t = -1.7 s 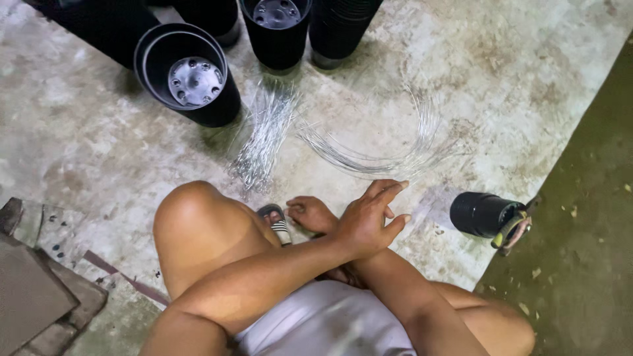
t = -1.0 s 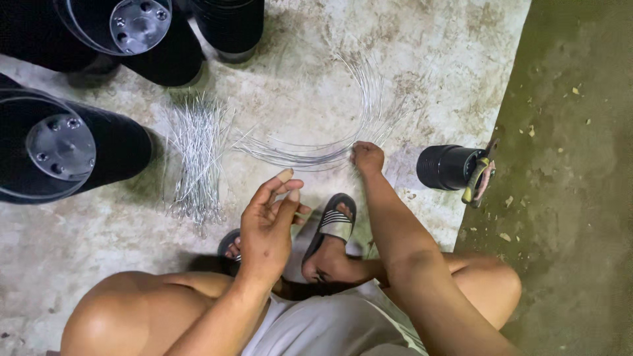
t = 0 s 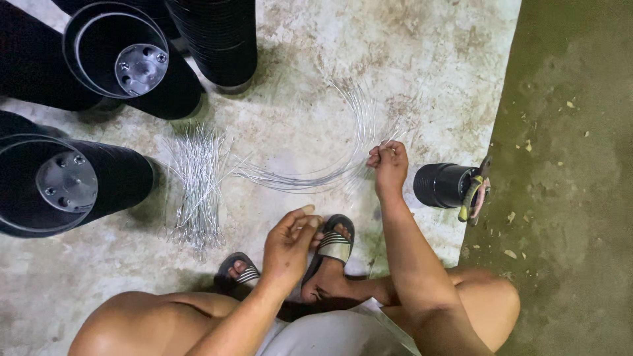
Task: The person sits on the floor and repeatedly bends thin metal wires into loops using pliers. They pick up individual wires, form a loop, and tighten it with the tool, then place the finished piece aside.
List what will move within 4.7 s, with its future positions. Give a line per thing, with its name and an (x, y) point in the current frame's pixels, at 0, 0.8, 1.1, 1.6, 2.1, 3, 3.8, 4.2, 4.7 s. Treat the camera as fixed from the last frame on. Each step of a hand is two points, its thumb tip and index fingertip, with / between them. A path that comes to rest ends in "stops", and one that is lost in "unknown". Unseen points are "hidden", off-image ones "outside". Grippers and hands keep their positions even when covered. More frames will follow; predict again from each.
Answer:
thin metal wire: (376, 158) (340, 227) (332, 304) (323, 331) (295, 317) (313, 286) (286, 251) (308, 259) (323, 273)
left hand: (314, 223)/(315, 210) (250, 206)/(255, 194) (280, 207)/(288, 195) (305, 216)/(317, 205) (324, 226)/(330, 216) (337, 246)/(341, 236) (282, 204)/(294, 197) (268, 208)/(281, 201) (266, 220)/(282, 216)
right hand: (383, 146)/(384, 144) (421, 242)/(425, 230) (406, 262)/(406, 243) (359, 265)/(353, 251) (325, 280)/(320, 267) (349, 233)/(352, 225) (302, 259)/(301, 252) (368, 283)/(372, 277) (405, 291)/(411, 288)

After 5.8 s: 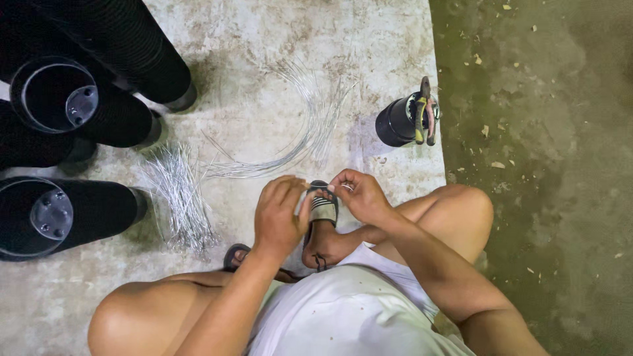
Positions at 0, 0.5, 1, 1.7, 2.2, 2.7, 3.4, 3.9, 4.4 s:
thin metal wire: (272, 178) (271, 186) (274, 187) (287, 181) (292, 179) (282, 180) (288, 180) (272, 193) (305, 185)
left hand: (307, 194)/(302, 186) (312, 198)/(314, 195) (308, 195)/(310, 195) (311, 199)/(307, 200) (314, 203)/(312, 217) (319, 215)/(314, 217) (321, 217)/(316, 219) (317, 222)/(318, 214) (321, 206)/(327, 215)
right hand: (332, 187)/(330, 188) (320, 199)/(319, 200) (321, 197)/(319, 201) (320, 202)/(317, 200) (329, 213)/(324, 203) (335, 209)/(334, 213) (338, 215)/(329, 209) (333, 211)/(334, 215) (330, 210)/(332, 207)

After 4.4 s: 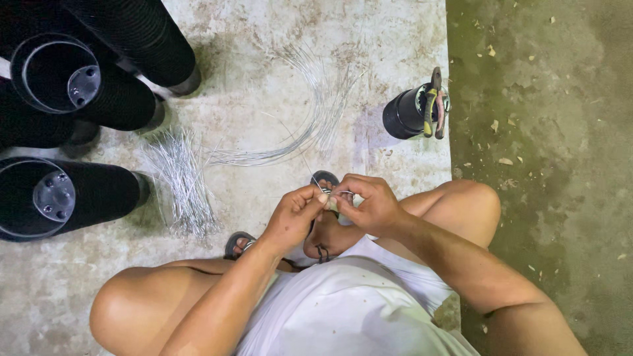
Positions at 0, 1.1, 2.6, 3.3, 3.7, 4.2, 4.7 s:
thin metal wire: (311, 174) (353, 181) (283, 144) (283, 152) (274, 148) (275, 142) (282, 149)
thin metal wire: hidden hidden (337, 173) (342, 172) (325, 191) (332, 198) (339, 192)
left hand: (326, 196)/(332, 205) (326, 203)/(331, 192) (290, 174)/(302, 174) (289, 177)/(300, 176) (278, 170)/(289, 169) (280, 170)/(292, 168) (285, 172)/(297, 172)
right hand: (335, 201)/(337, 197) (418, 121)/(424, 134) (334, 162)/(335, 167) (342, 160)/(341, 159) (334, 189)/(329, 187) (341, 201)/(337, 198) (345, 194)/(345, 194)

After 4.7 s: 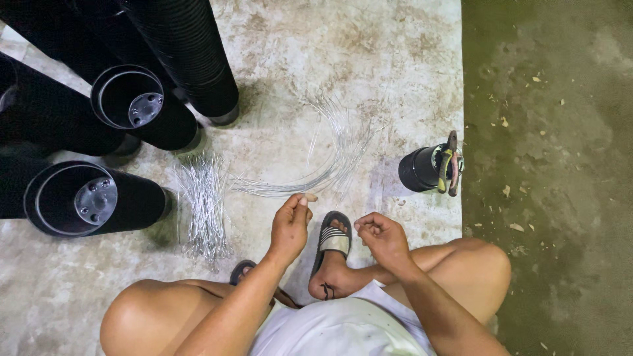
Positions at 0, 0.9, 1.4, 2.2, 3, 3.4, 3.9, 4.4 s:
thin metal wire: (305, 178) (310, 191) (312, 189) (330, 192) (360, 184) (355, 189) (327, 209) (323, 206)
thin metal wire: (351, 225) (317, 195) (314, 194) (333, 192) (363, 185) (358, 190) (329, 209) (326, 206)
left hand: (305, 200)/(316, 201) (308, 198)/(322, 194) (309, 197)/(323, 194) (320, 208)/(330, 217) (322, 214)/(330, 222) (323, 217)/(329, 220) (330, 212)/(334, 204) (327, 208)/(328, 202)
right hand: (357, 228)/(357, 227) (313, 227)/(316, 233) (314, 231)/(315, 236) (383, 160)/(373, 152) (403, 145)/(398, 153) (390, 159)/(389, 167) (337, 195)/(337, 202) (341, 194)/(340, 197)

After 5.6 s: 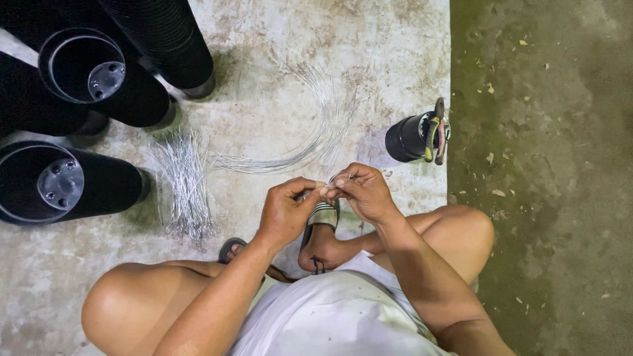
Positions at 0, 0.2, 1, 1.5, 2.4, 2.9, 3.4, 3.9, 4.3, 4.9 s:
thin metal wire: (321, 188) (321, 188) (321, 193) (323, 201) (325, 196) (326, 207) (324, 193) (323, 193) (323, 198) (329, 204)
thin metal wire: (324, 188) (324, 188) (323, 193) (326, 201) (327, 196) (328, 207) (327, 193) (326, 193) (325, 198) (331, 205)
left hand: (320, 191)/(324, 187) (321, 189)/(325, 189) (319, 192)/(320, 189) (321, 204)/(323, 203) (320, 193)/(322, 190) (322, 209)/(325, 204) (318, 197)/(320, 191) (317, 195)/(318, 192) (320, 206)/(320, 202) (321, 208)/(323, 202)
right hand: (341, 181)/(342, 182) (338, 179)/(336, 181) (330, 212)/(332, 203) (333, 192)/(331, 191) (334, 205)/(330, 199) (333, 197)/(330, 199) (332, 203)/(329, 206) (328, 203)/(327, 198) (336, 203)/(336, 197) (347, 191)/(337, 185)

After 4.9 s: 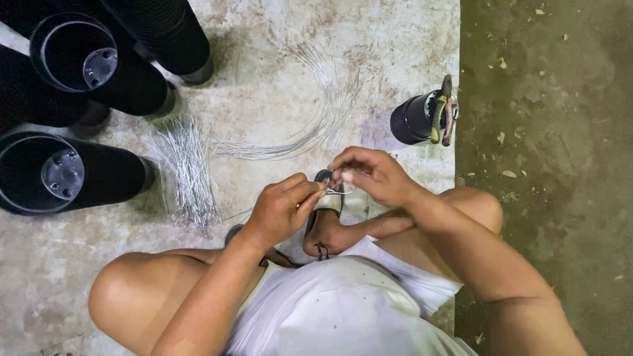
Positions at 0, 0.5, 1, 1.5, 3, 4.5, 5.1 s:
thin metal wire: (326, 190) (327, 191) (329, 198) (327, 190) (332, 201) (297, 159) (303, 159)
thin metal wire: (329, 191) (330, 192) (331, 198) (329, 190) (334, 201) (297, 162) (305, 159)
left hand: (319, 195)/(320, 189) (318, 198)/(317, 195) (323, 206)/(320, 202) (325, 195)/(320, 195) (328, 209)/(328, 204) (325, 183)/(329, 175) (307, 174)/(315, 165)
right hand: (346, 177)/(335, 170) (335, 197)/(332, 184) (339, 205)/(333, 200) (339, 195)/(338, 186) (348, 207)/(345, 197) (326, 189)/(337, 190) (424, 133)/(453, 107)

